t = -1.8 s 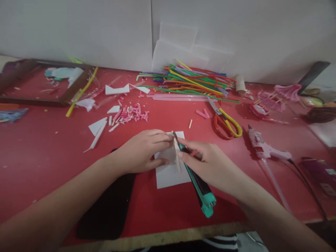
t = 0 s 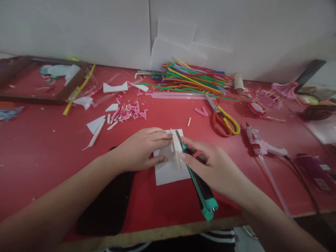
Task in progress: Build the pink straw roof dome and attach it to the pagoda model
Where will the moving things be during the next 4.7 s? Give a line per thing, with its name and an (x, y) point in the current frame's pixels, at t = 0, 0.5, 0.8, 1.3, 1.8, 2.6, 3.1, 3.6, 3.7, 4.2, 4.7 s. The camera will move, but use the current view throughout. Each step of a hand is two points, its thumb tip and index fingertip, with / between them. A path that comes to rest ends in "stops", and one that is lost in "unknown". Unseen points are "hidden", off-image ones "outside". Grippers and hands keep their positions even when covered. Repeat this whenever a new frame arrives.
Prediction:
black and teal utility knife: (199, 182) (210, 159) (218, 156) (231, 150) stops
white paper sheet: (171, 157) (171, 157) (178, 161) (184, 167) stops
thin wooden stick: (175, 149) (176, 150) (177, 150) (178, 163) stops
left hand: (168, 159)/(174, 144) (167, 157)/(173, 142) (169, 164)/(172, 145) (176, 188)/(175, 169) (181, 191)/(178, 174) (183, 190)/(177, 171) stops
right hand: (183, 154)/(178, 138) (200, 146)/(196, 134) (212, 145)/(204, 137) (193, 162)/(187, 162) (195, 163)/(186, 162) (196, 161)/(187, 162) (196, 162)/(188, 162) (195, 161)/(188, 160) (194, 161)/(187, 160) (195, 160)/(187, 160) (196, 163)/(189, 162)

